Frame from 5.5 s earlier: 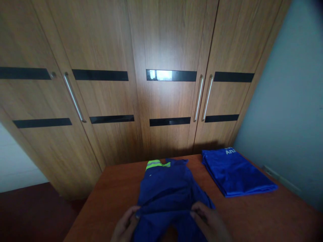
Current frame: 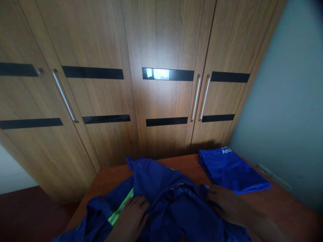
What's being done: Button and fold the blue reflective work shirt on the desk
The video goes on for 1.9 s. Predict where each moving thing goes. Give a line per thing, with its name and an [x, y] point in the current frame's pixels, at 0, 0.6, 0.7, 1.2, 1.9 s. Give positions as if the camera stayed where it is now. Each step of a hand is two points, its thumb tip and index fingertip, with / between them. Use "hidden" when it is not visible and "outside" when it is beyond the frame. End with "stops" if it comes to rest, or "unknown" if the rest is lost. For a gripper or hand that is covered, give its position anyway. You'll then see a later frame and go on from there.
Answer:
blue work shirt with reflective stripe: [161, 205] [172, 199] [171, 197] [170, 212] [171, 207]
left hand: [146, 214]/[150, 212] [130, 153]/[128, 155] [130, 146]/[127, 148] [137, 194]/[141, 193] [146, 184]/[149, 183]
right hand: [215, 206]/[209, 206] [218, 159]/[220, 163] [219, 156]/[222, 160] [213, 190]/[202, 183] [207, 171]/[205, 172]

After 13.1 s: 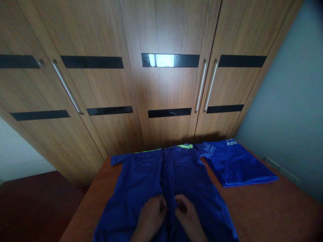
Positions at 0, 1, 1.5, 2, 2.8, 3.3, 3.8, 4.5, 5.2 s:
blue work shirt with reflective stripe: [166, 190] [166, 189] [166, 188] [165, 188] [166, 188] [166, 186] [164, 179] stops
left hand: [162, 209]/[166, 210] [166, 204]/[169, 209] [167, 204]/[172, 207] [168, 200]/[169, 207] [168, 208]/[170, 215] [162, 191]/[166, 195] [160, 181]/[164, 183] [161, 182]/[163, 184] [165, 175]/[165, 178]
right hand: [177, 209]/[172, 204] [175, 208]/[170, 203] [174, 212]/[168, 201] [172, 209]/[167, 203] [174, 206]/[173, 211] [171, 188]/[169, 183] [169, 189]/[165, 186] [170, 181]/[169, 183] [169, 178]/[166, 177]

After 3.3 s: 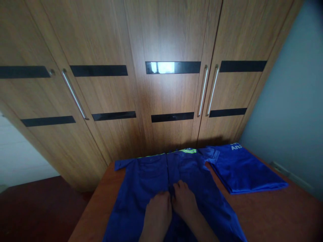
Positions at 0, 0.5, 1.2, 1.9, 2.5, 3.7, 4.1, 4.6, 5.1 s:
blue work shirt with reflective stripe: [171, 192] [168, 185] stops
left hand: [167, 197]/[171, 202] [164, 187]/[168, 189] [165, 188]/[168, 190] [169, 181]/[170, 184] [168, 183]/[171, 184] [169, 187]/[173, 186] [169, 187]/[172, 187] [167, 188]/[170, 189] [166, 196]/[171, 197]
right hand: [176, 194]/[173, 189] [173, 195]/[170, 192] [175, 186]/[173, 189] [173, 184]/[171, 182] [170, 188]/[170, 181] [174, 184]/[172, 187] [173, 182]/[173, 186] [174, 186]/[173, 188] [172, 177]/[169, 170]

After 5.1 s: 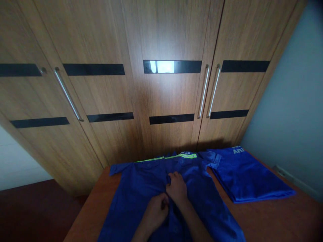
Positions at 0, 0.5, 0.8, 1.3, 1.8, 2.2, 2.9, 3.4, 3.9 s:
left hand: [164, 207]/[170, 207] [162, 175]/[165, 174] [164, 177]/[165, 177] [163, 172]/[164, 172] [164, 177]/[164, 177] stops
right hand: [171, 184]/[168, 176] [173, 180]/[169, 176] [174, 178]/[171, 173] [175, 176]/[170, 170] [170, 178]/[167, 173] [170, 186]/[166, 175] [166, 182]/[163, 179] [168, 178]/[165, 178] [169, 173]/[169, 178]

